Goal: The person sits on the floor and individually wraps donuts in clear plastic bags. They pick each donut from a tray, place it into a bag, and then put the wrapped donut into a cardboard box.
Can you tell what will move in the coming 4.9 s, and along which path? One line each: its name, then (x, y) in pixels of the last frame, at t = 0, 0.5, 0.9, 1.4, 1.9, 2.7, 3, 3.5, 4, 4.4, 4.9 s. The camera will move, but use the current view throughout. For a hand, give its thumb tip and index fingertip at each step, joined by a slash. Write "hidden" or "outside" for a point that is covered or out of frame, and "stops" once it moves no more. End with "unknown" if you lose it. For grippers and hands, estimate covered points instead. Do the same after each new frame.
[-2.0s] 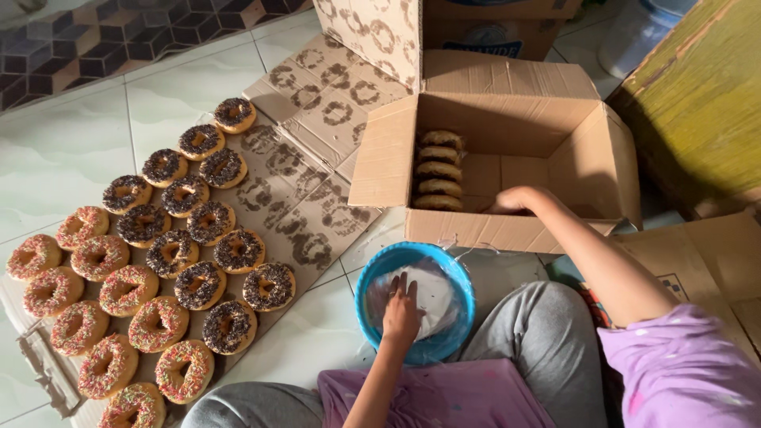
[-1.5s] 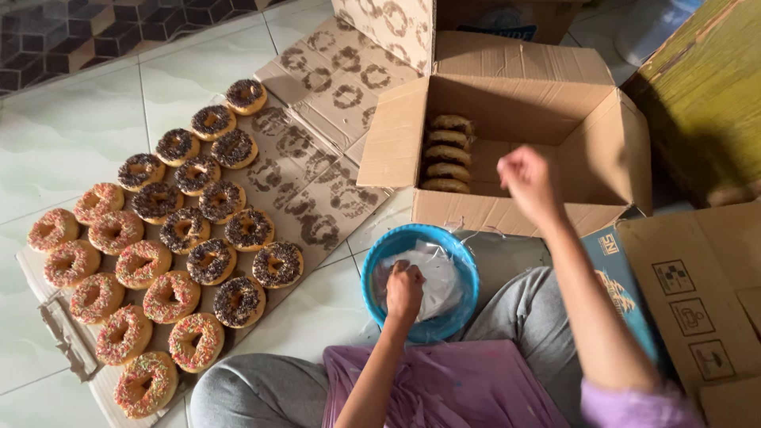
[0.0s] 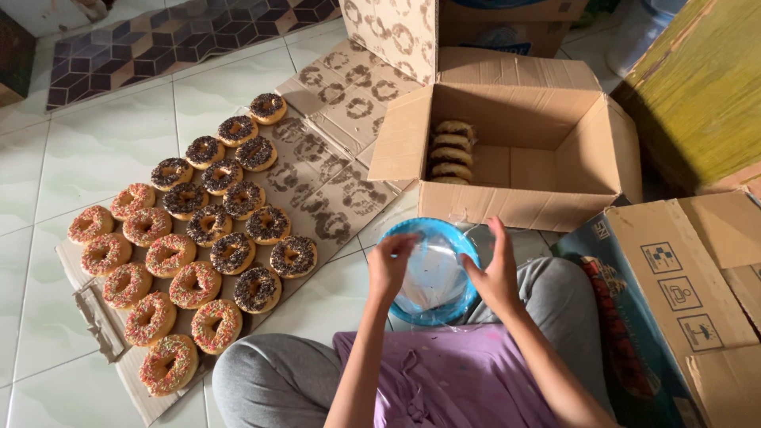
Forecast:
chocolate sprinkle donut: (268, 108) (268, 108) (268, 108) (268, 108) (268, 108) (268, 108) (270, 100) (317, 146) (366, 215) (425, 218) (444, 238)
clear plastic bag: (433, 259) (431, 264) (425, 272) (455, 238) (428, 258) (322, 209) (324, 204) (317, 205) (320, 204) (365, 211) (402, 223)
left hand: (411, 243)/(413, 235) (416, 245)/(418, 246) (424, 261)/(432, 263) (436, 274)/(423, 236) (392, 225)/(401, 220) (289, 195)/(302, 195) (283, 194)/(302, 188) (280, 197)/(303, 192) (270, 216)/(297, 210) (315, 223)/(336, 216) (383, 240)/(377, 210)
right hand: (462, 258)/(494, 219) (441, 263)/(437, 267) (428, 293)/(400, 295) (451, 249)/(431, 229) (397, 272)/(403, 231) (354, 155)/(353, 164) (289, 129)/(288, 102) (325, 172)/(328, 151) (378, 240)/(399, 200) (432, 248)/(467, 193) (440, 260)/(487, 207)

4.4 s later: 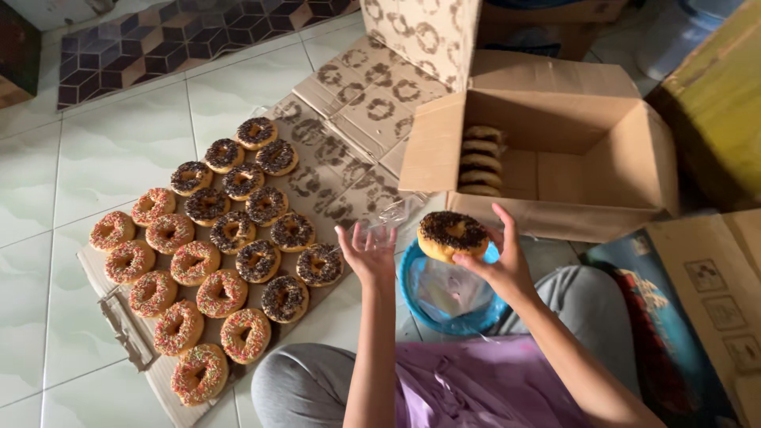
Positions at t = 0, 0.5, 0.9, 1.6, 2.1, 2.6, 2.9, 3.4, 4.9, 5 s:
chocolate sprinkle donut: (453, 235) (472, 256) (454, 264) (457, 253) (438, 260) (408, 258) (413, 259) (471, 284) (494, 268) (492, 268)
clear plastic bag: (386, 219) (428, 238) (466, 277) (457, 259) (436, 270) (407, 267) (414, 266) (471, 281) (493, 265) (492, 265)
left hand: (339, 232)/(357, 223) (407, 252)/(399, 220) (436, 263)/(446, 241) (409, 265)/(420, 255) (390, 251)/(440, 241) (363, 254)/(400, 237) (373, 251)/(410, 238) (419, 258)/(427, 264) (423, 246)/(436, 228) (437, 244)/(459, 237)
right hand: (456, 261)/(491, 206) (465, 274)/(513, 222) (455, 300)/(508, 249) (467, 275)/(470, 270) (442, 314)/(443, 307) (469, 309)/(467, 293) (457, 287)/(456, 276) (490, 245)/(495, 244) (505, 230)/(501, 233) (505, 233)/(503, 228)

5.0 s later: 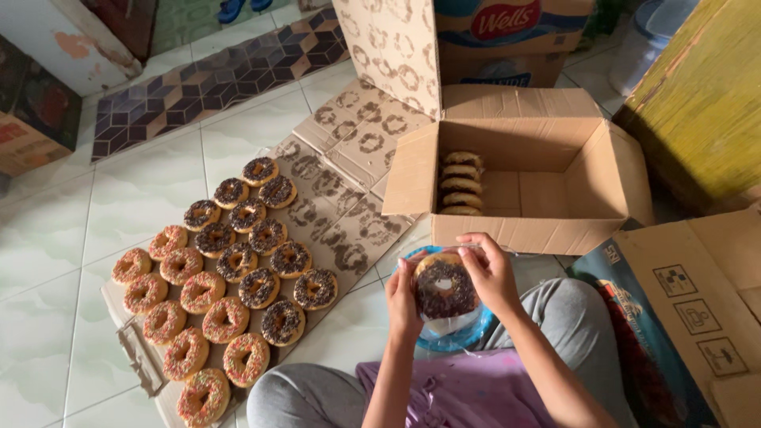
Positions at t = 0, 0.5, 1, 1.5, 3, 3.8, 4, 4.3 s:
chocolate sprinkle donut: (445, 284) (460, 225) (495, 229) (495, 221) stops
clear plastic bag: (445, 282) (459, 223) (495, 228) (495, 221) stops
left hand: (400, 264)/(423, 257) (399, 255)/(402, 245) (438, 316)/(427, 288) (418, 301)/(425, 293) (426, 313)/(414, 270) (434, 302)/(412, 273) (427, 291)/(426, 285) (410, 284)/(414, 290)
right hand: (461, 251)/(460, 246) (458, 248)/(462, 234) (500, 236)/(506, 234) (496, 207)/(489, 193) (436, 308)/(441, 303) (450, 285)/(451, 285) (442, 294)/(442, 295) (459, 269)/(457, 282)

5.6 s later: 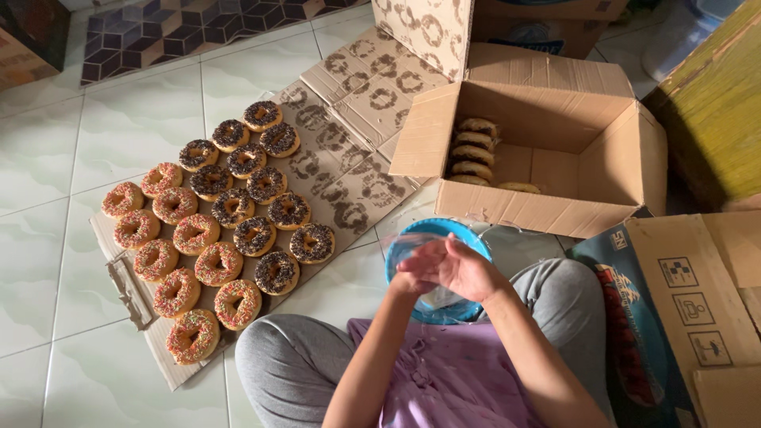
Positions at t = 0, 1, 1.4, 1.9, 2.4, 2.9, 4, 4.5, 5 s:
chocolate sprinkle donut: (279, 139) (279, 139) (279, 139) (291, 119) (368, 166) (420, 216) (477, 221) (435, 252) (433, 235)
clear plastic bag: (434, 250) (443, 255) (365, 227) (348, 211) (339, 203) (377, 207) (397, 226) (421, 251) (426, 242)
left hand: (421, 245)/(444, 234) (409, 229)/(401, 225) (338, 209)/(347, 205) (319, 199)/(334, 186) (308, 196)/(326, 182) (334, 212)/(357, 208) (370, 228)/(368, 207) (396, 241)/(389, 223) (410, 240)/(425, 225)
right hand: (453, 244)/(430, 259) (401, 270)/(411, 229) (409, 206)/(405, 219) (308, 158)/(306, 116) (384, 201)/(406, 175) (435, 256)/(472, 205) (466, 240)/(509, 209) (427, 277)/(470, 228) (433, 267)/(478, 223)

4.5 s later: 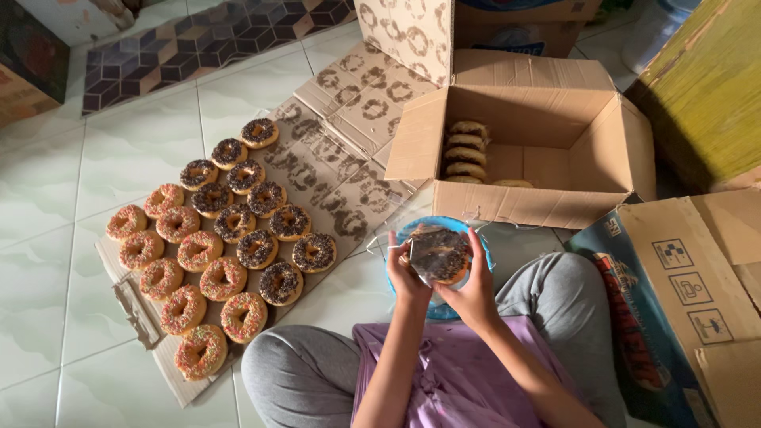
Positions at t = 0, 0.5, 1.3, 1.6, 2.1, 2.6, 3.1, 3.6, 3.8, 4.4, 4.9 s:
chocolate sprinkle donut: (440, 256) (437, 239) (414, 226) (423, 231) (424, 234) (400, 235) (452, 269) (457, 260) (452, 250) (456, 241) (454, 254)
clear plastic bag: (426, 254) (430, 245) (417, 235) (423, 237) (424, 244) (402, 243) (446, 261) (455, 256) (452, 247) (455, 241) (456, 252)
left hand: (401, 246)/(392, 228) (415, 244)/(428, 228) (421, 245)/(417, 233) (390, 235)/(420, 229) (388, 227)/(431, 222) (367, 229)/(399, 215) (416, 248)/(423, 248) (422, 231)/(424, 234) (416, 222)/(418, 226) (417, 219)/(414, 225) (407, 222)/(429, 224)
right hand: (432, 280)/(473, 230) (438, 269)/(480, 224) (467, 246)/(460, 247) (440, 265)/(444, 257) (424, 289)/(428, 284) (446, 271)/(446, 253) (460, 235)/(463, 235) (487, 240)/(480, 241) (487, 240)/(479, 235) (494, 219)/(495, 223) (501, 215)/(512, 199)

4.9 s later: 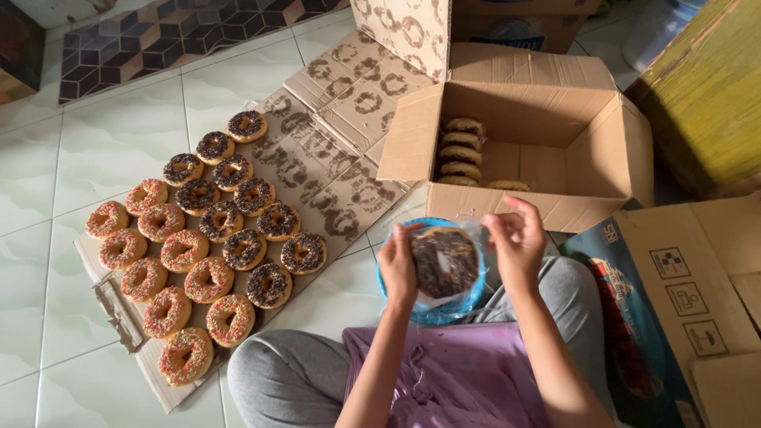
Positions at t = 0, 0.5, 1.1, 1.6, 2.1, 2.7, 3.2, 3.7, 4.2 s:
chocolate sprinkle donut: (444, 262) (488, 169) (503, 180) stops
clear plastic bag: (446, 258) (490, 170) (503, 180) stops
clear plastic bag: hidden hidden hidden (434, 259) (474, 259) (471, 228) (449, 266) (480, 250) (453, 263)
left hand: (396, 227)/(419, 228) (400, 229)/(414, 239) (442, 293)/(434, 272) (431, 265)/(428, 263) (435, 283)/(425, 255) (420, 243)/(416, 232) (434, 261)/(430, 268) (414, 267)/(412, 246) (458, 261)/(444, 230)
right hand: (492, 220)/(504, 204) (492, 190)/(505, 169) (500, 187)/(488, 180) (501, 205)/(501, 199) (484, 242)/(482, 239) (491, 249)/(500, 235) (457, 254)/(464, 251) (486, 234)/(486, 235) (459, 257)/(460, 258)

